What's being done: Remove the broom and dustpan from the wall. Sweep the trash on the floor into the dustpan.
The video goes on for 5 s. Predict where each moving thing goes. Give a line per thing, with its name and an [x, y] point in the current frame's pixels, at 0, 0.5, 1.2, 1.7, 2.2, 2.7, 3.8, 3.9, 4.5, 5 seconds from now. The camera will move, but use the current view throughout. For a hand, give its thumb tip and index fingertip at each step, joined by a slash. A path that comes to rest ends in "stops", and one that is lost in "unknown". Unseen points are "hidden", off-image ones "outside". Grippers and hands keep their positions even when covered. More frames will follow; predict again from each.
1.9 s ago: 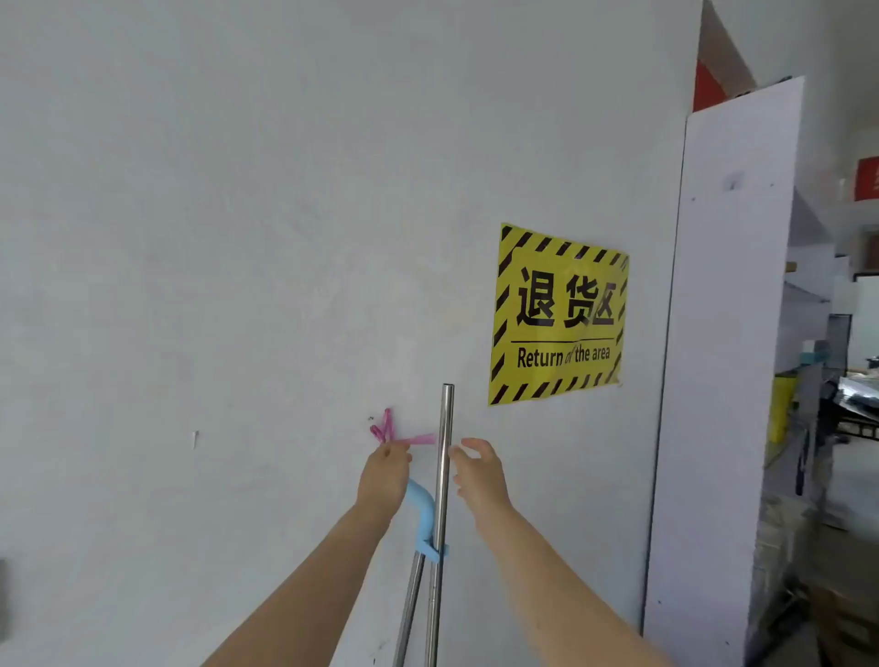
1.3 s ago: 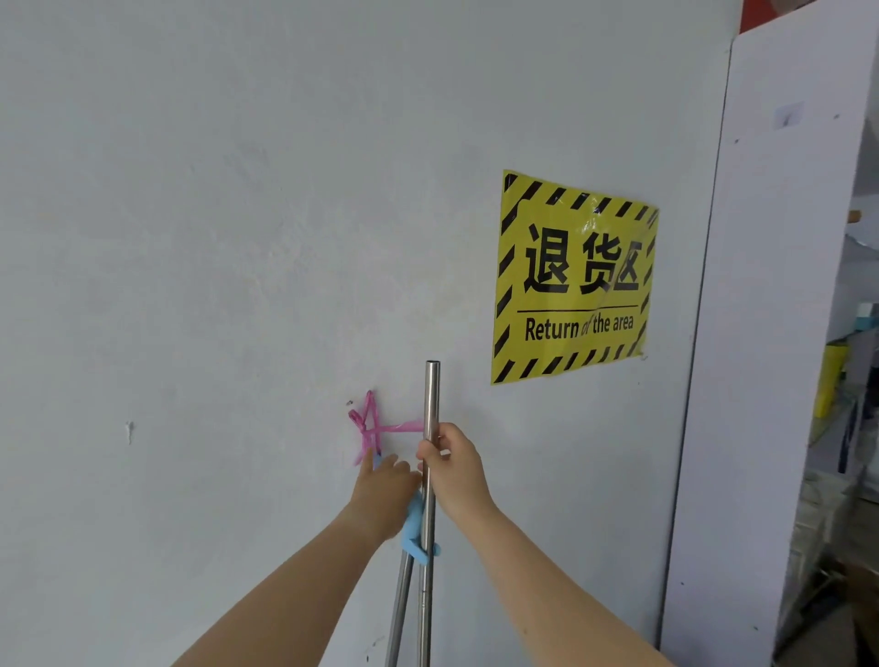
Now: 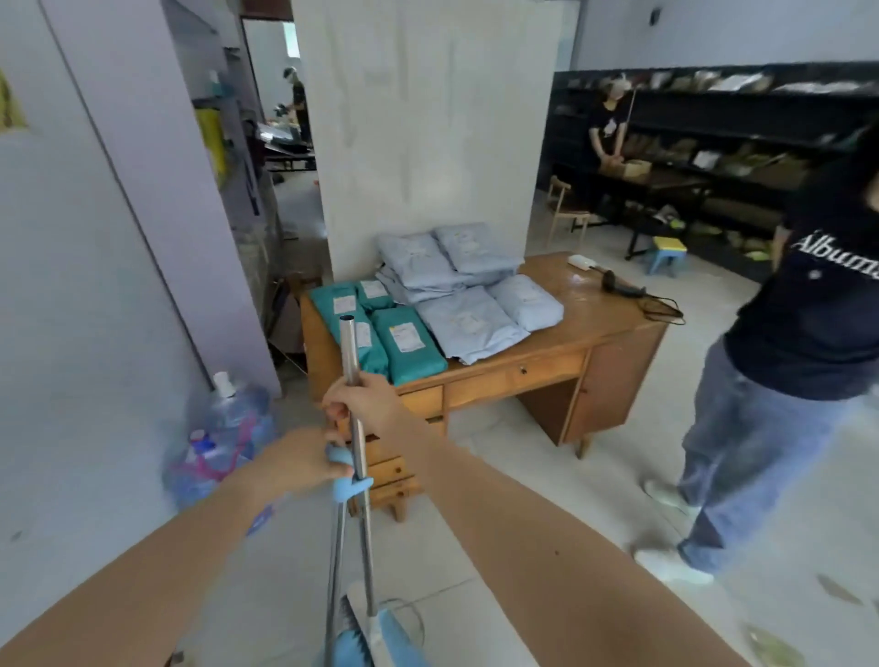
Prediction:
broom with metal handle: [364, 509] [624, 638] outside outside outside outside outside outside outside outside
blue long-handled dustpan: [336, 584] outside outside outside outside outside outside outside outside outside
left hand: [352, 472]/[343, 458] [642, 594]/[628, 569] outside outside outside outside outside outside outside outside
right hand: [330, 404]/[329, 407] [630, 515]/[635, 517] outside outside outside outside outside outside outside outside

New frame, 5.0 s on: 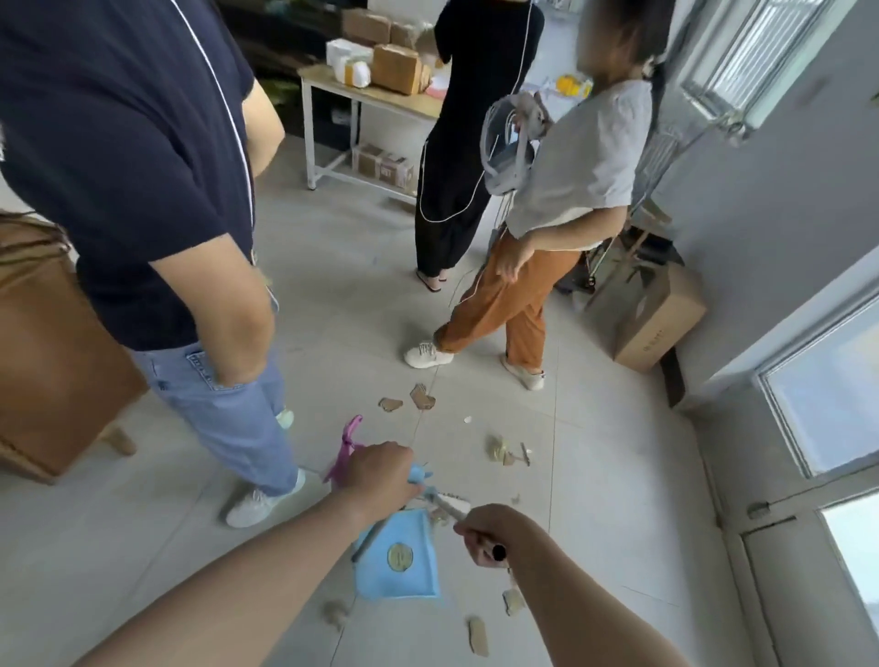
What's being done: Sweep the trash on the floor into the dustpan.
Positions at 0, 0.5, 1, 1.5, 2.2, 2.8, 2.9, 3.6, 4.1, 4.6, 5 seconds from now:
broom with metal handle: [455, 507] [438, 370] [435, 339] [436, 376] [434, 467] [450, 401] [455, 387] [427, 293] [365, 254] [332, 259] [359, 276]
blue long-handled dustpan: [394, 550] [409, 412] [411, 337] [409, 346] [368, 413] [392, 401] [401, 389] [427, 313] [397, 270] [375, 249] [384, 252]
left hand: [424, 480]/[401, 471] [396, 369]/[376, 371] [390, 332]/[376, 329] [388, 349]/[377, 340] [356, 399]/[339, 400] [384, 374]/[369, 375] [391, 360]/[378, 361] [410, 287]/[396, 290] [391, 255]/[386, 255] [370, 246]/[362, 246] [381, 248]/[372, 250]
right hand: [461, 545]/[470, 537] [456, 397]/[452, 396] [445, 356]/[441, 360] [455, 400]/[451, 408] [455, 498]/[451, 508] [463, 423]/[461, 430] [469, 411]/[468, 417] [450, 306]/[447, 309] [380, 265]/[379, 269] [356, 270]/[359, 269] [393, 274]/[392, 282]

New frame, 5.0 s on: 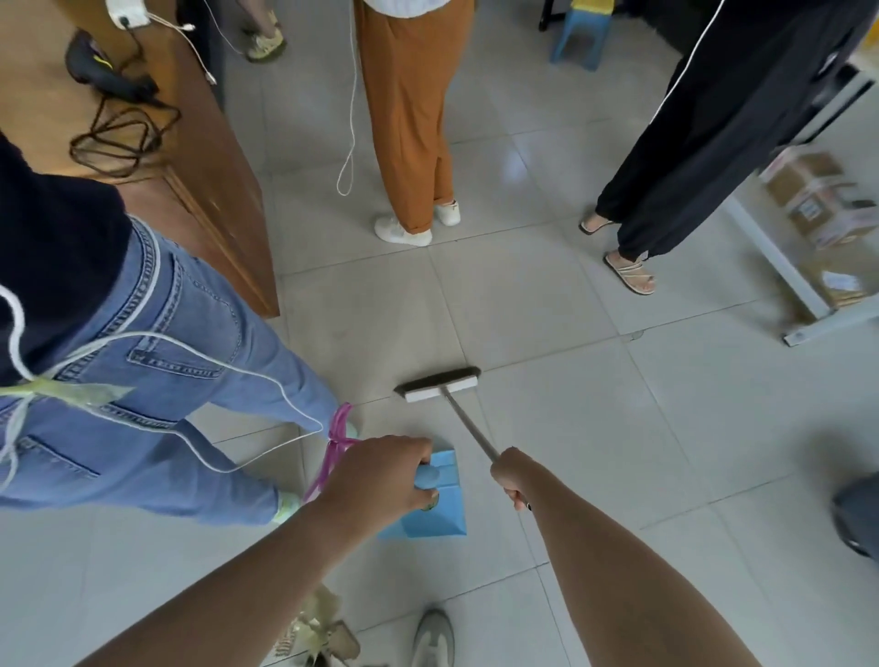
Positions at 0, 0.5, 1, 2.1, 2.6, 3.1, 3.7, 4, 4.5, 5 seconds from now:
broom with metal handle: [466, 419] [443, 558] outside outside outside outside outside outside outside outside
blue long-handled dustpan: [433, 498] [324, 639] outside outside outside outside outside outside outside outside
left hand: [437, 484]/[420, 469] [330, 617]/[307, 604] outside outside outside outside outside outside outside outside
right hand: [514, 474]/[513, 473] [484, 651]/[480, 658] outside outside outside outside outside outside outside outside

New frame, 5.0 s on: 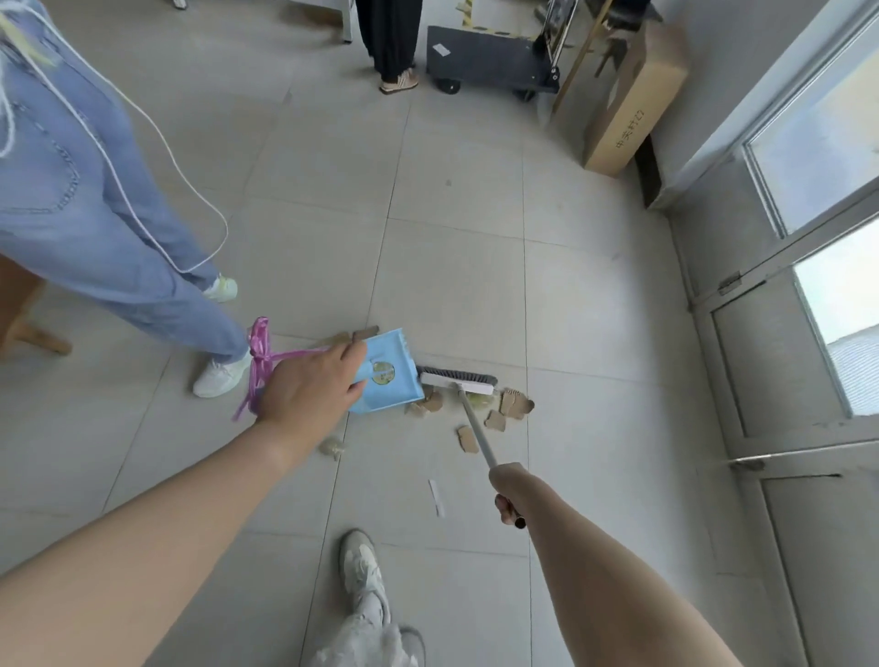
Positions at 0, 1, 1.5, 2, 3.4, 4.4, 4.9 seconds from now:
broom with metal handle: [475, 426] [485, 462] [401, 470] [391, 335] [368, 470] [401, 461] [475, 447]
blue long-handled dustpan: [383, 371] [323, 460] [253, 467] [257, 421] outside [285, 651] [346, 595]
left hand: [348, 386]/[339, 372] [266, 512]/[238, 517] [198, 520]/[172, 505] [200, 434]/[170, 414] [127, 646]/[115, 631] outside [287, 606]/[271, 604]
right hand: [509, 484]/[502, 489] [470, 508]/[463, 516] [402, 510]/[391, 522] [419, 375]/[417, 381] [426, 510]/[426, 507] [479, 452]/[474, 444] [564, 440]/[555, 436]

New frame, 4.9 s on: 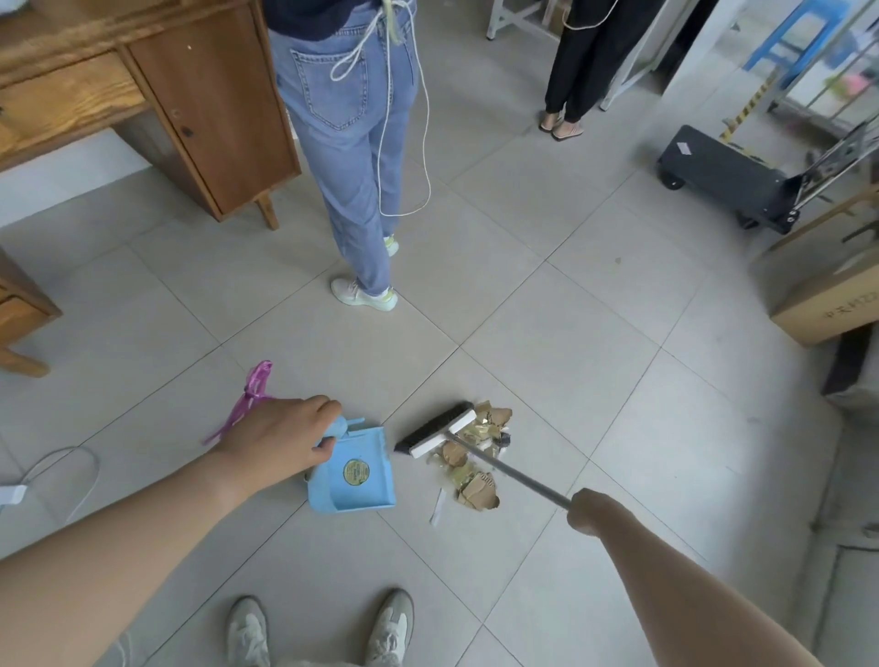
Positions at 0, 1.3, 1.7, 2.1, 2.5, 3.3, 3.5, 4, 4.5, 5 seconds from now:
broom with metal handle: [501, 465] [458, 479] [456, 477] [437, 501] [416, 529] [413, 528] [429, 540] [424, 555] [409, 495] [461, 473]
blue long-handled dustpan: [352, 469] [325, 430] [282, 436] [238, 450] [222, 465] [256, 482] [248, 486] [248, 491] [253, 470] [276, 448]
left hand: [314, 445]/[308, 433] [302, 409]/[298, 396] [271, 401]/[267, 390] [227, 408]/[235, 396] [214, 416]/[220, 400] [247, 435]/[251, 417] [248, 433]/[250, 416] [246, 445]/[250, 429] [249, 433]/[249, 419] [275, 414]/[273, 400]
right hand: [583, 512]/[577, 507] [476, 551]/[476, 552] [464, 571]/[468, 570] unknown

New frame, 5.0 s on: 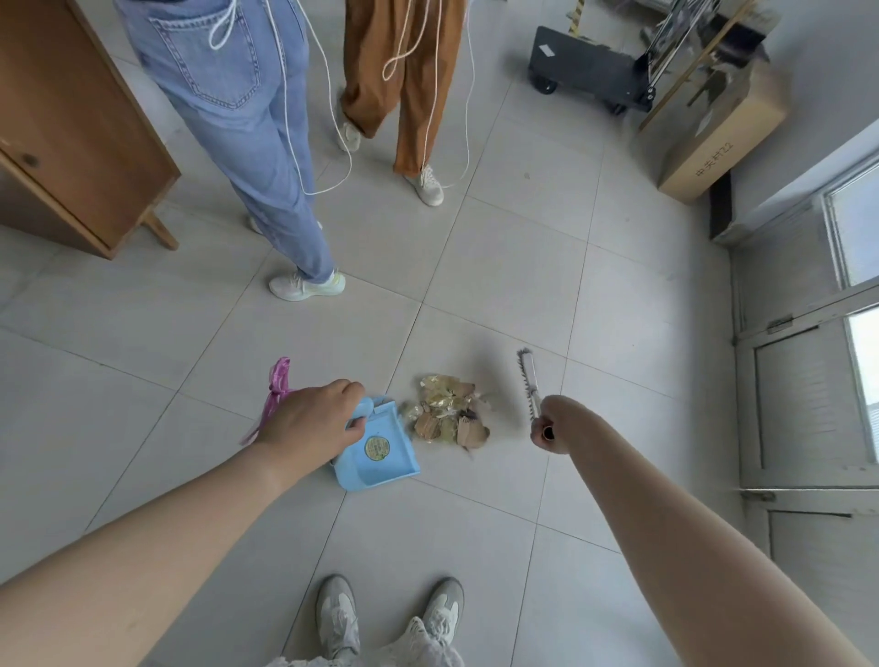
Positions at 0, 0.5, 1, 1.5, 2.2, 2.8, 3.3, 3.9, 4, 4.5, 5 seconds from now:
broom with metal handle: [533, 399] [488, 402] [472, 465] [537, 458] [571, 480] [511, 545] [451, 595] [485, 570] [474, 582] [393, 643] [445, 597]
blue long-handled dustpan: [375, 446] [407, 439] [414, 467] [434, 514] [468, 607] [429, 614] [381, 637] outside outside outside outside
left hand: [360, 416]/[349, 405] [392, 411]/[379, 402] [400, 429]/[386, 422] [416, 482]/[400, 470] [436, 573]/[419, 578] [408, 589]/[391, 580] [367, 606]/[349, 603] [280, 653]/[262, 654] [285, 661]/[268, 654] [304, 666]/[293, 646] [293, 666]/[285, 641]
right hand: [541, 421]/[544, 415] [497, 444]/[495, 442] [517, 495]/[508, 501] [594, 485]/[588, 471] [632, 525]/[622, 513] [531, 589]/[527, 586] [522, 617]/[514, 625] [524, 597]/[522, 607] [512, 606]/[506, 615] outside [520, 619]/[511, 625]

